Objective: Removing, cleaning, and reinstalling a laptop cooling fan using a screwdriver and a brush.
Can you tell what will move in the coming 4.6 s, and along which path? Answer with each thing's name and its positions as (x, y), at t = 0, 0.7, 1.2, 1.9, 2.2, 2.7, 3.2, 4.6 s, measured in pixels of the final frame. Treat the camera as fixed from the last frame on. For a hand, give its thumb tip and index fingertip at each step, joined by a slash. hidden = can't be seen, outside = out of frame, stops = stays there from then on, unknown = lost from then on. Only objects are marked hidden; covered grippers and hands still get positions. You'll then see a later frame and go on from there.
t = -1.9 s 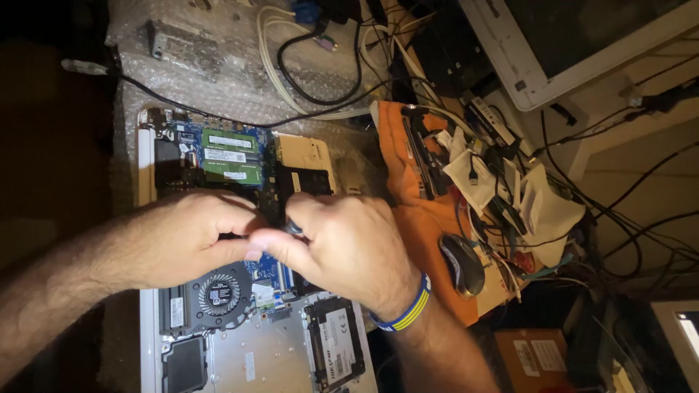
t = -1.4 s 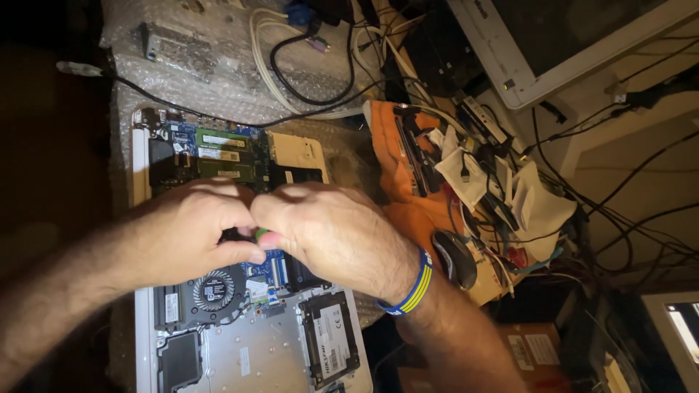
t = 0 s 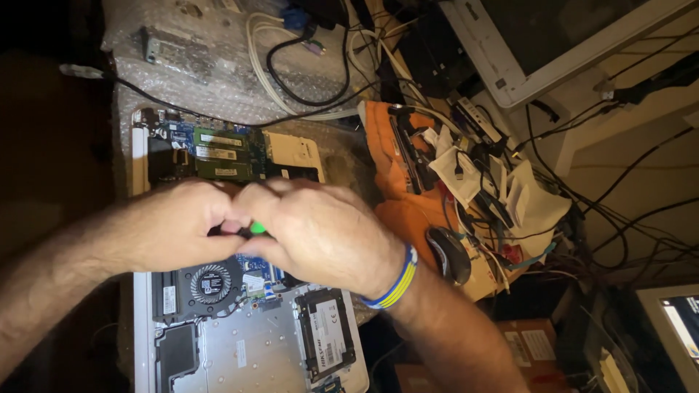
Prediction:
green and black screwdriver: (258, 227) (286, 250) (305, 287) (341, 318) (271, 294) (255, 282) (233, 283) hidden
left hand: (248, 244)/(216, 245) (225, 275)/(231, 256) (240, 296)/(235, 299) (240, 338)/(234, 337) (232, 288)/(250, 275) (239, 303)/(226, 308) (226, 302)/(219, 306) (230, 330)/(221, 289)
right hand: (244, 251)/(242, 213) (291, 258)/(289, 245) (315, 291)/(313, 282) (346, 331)/(359, 311) (269, 300)/(283, 279) (238, 299)/(261, 271) (221, 299)/(244, 272) (197, 337)/(230, 283)

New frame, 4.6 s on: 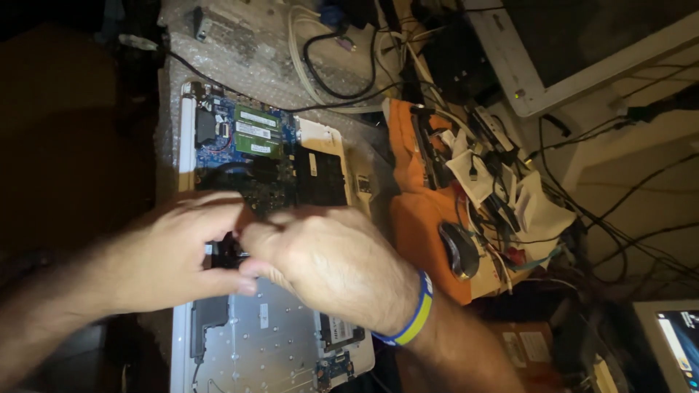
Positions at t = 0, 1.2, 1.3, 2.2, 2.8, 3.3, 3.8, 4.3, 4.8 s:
green and black screwdriver: hidden (252, 271) (255, 272) (330, 294) (409, 298) (390, 258) (381, 238) (376, 237) (371, 236)
laptop cooling fan: (224, 251) (224, 251) (224, 251) (224, 251) (224, 251) (224, 251) (224, 251) (224, 251) (240, 247)
left hand: (253, 291)/(247, 252) (192, 241)/(216, 249) (193, 244)/(216, 250) (244, 289)/(234, 299) (236, 327)/(226, 339) (212, 322)/(203, 303) unknown
right hand: (237, 283)/(263, 242) (285, 268)/(263, 271) (287, 268)/(266, 271) (347, 294)/(340, 294) (412, 307)/(424, 310) (387, 264)/(391, 259) (385, 248)/(382, 244) (295, 253)/(291, 233) (258, 242)/(251, 218)

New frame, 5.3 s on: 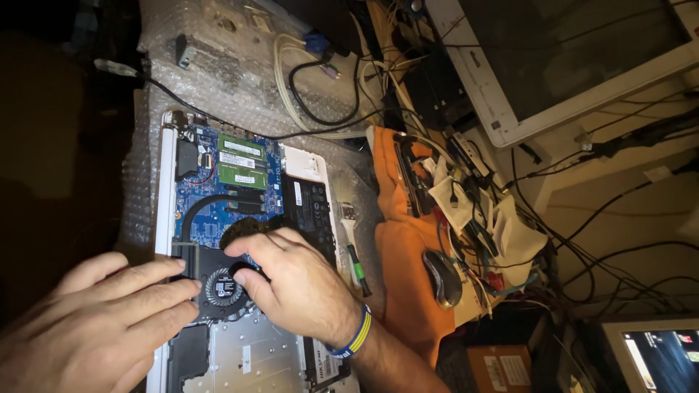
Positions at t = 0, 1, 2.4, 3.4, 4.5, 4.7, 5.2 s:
left hand: (157, 331)/(190, 315) (163, 311)/(197, 287) (214, 285)/(214, 227) (223, 278)/(235, 238) (233, 279)/(242, 254) (227, 274)/(237, 251) (215, 269)/(217, 247)
right hand: (239, 275)/(231, 254) (222, 267)/(215, 245) (242, 254)/(232, 238) (251, 351)/(229, 325) (246, 354)/(228, 325) (245, 355)/(230, 323) (248, 349)/(229, 321)

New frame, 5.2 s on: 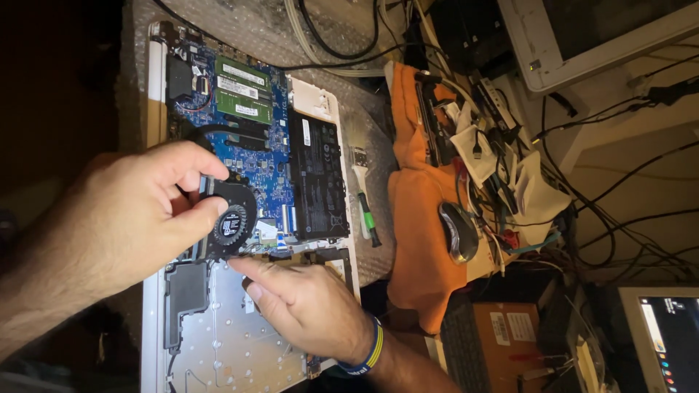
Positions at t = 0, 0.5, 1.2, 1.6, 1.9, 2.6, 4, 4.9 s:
left hand: (217, 205)/(220, 183) (208, 200)/(213, 177) (206, 203)/(209, 182) (215, 215)/(218, 187) (232, 213)/(242, 179) (239, 213)/(247, 188) (232, 205)/(237, 184) (222, 189)/(228, 166)
right hand: (254, 289)/(234, 260) (255, 286)/(232, 262) (259, 280)/(233, 265) (258, 284)/(232, 264) (254, 285)/(232, 271) (238, 284)/(216, 266) (240, 283)/(216, 261) (238, 270)/(216, 262)

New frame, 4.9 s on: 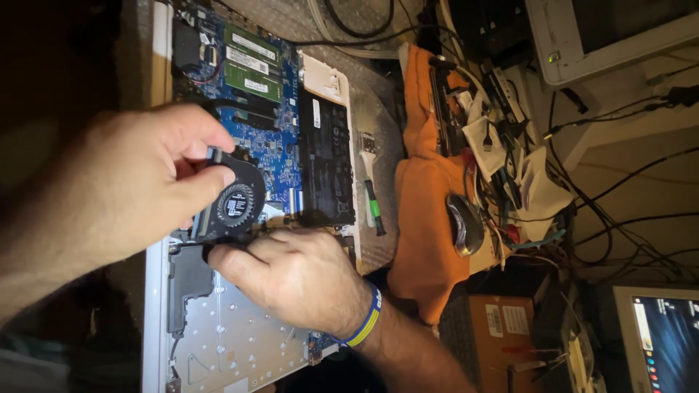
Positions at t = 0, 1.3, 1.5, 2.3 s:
left hand: (225, 175)/(233, 150) (229, 153)/(229, 132) (232, 157)/(235, 132) (226, 159)/(235, 135)
right hand: (240, 260)/(217, 250) (282, 195)/(280, 186) (277, 196)/(275, 181) (275, 190)/(291, 192)

